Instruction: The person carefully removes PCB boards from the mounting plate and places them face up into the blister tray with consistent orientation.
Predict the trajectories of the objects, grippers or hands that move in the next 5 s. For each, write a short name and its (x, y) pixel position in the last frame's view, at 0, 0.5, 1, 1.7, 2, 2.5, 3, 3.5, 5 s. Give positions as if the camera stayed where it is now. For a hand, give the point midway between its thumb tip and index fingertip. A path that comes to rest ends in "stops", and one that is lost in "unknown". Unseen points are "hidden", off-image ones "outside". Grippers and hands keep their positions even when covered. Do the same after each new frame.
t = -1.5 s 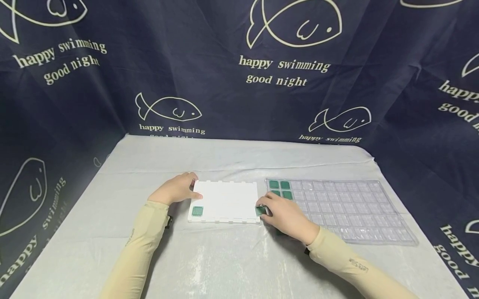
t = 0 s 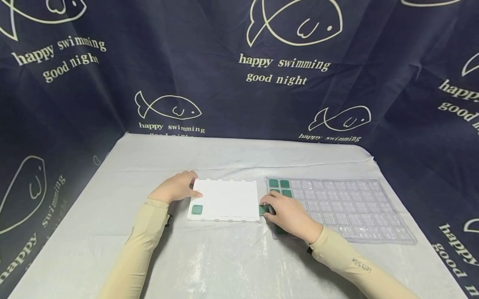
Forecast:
small green square PCB board: (264, 209) (269, 210) (280, 212) (292, 215) stops
right hand: (267, 212) (273, 213) (283, 215) (296, 216) (294, 218) (295, 218) (295, 219) (297, 213) (273, 210)

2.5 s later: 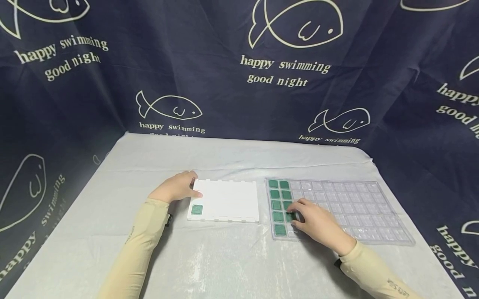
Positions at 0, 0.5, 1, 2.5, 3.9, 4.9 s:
right hand: (295, 219) (295, 219) (297, 214) (273, 210) (235, 212) (216, 217)

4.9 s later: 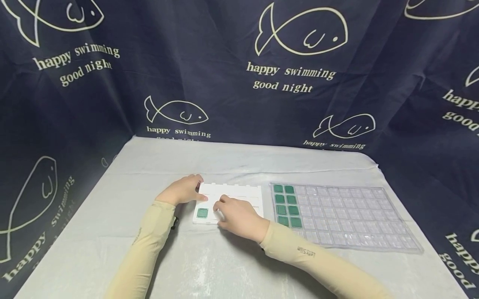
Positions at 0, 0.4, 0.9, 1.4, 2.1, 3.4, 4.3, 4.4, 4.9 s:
small green square PCB board: (202, 213) (202, 213) (202, 213) (202, 213) (202, 213) (204, 214) (211, 218) (212, 219) (221, 221)
right hand: (221, 220) (218, 221) (220, 219) (221, 217) (212, 214) (208, 217) (213, 221) (214, 222) (223, 224)

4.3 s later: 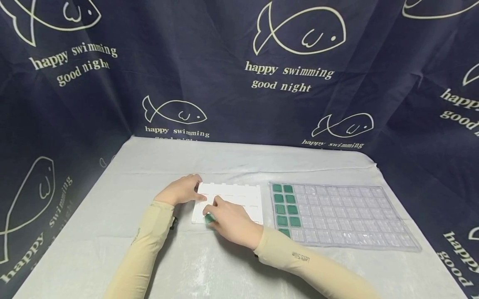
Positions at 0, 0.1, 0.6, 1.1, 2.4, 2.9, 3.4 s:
small green square PCB board: (210, 218) (210, 219) (219, 220) (230, 224) (271, 223) (293, 229) (298, 234)
right hand: (211, 221) (213, 222) (222, 224) (231, 227) (274, 225) (295, 230) (300, 234)

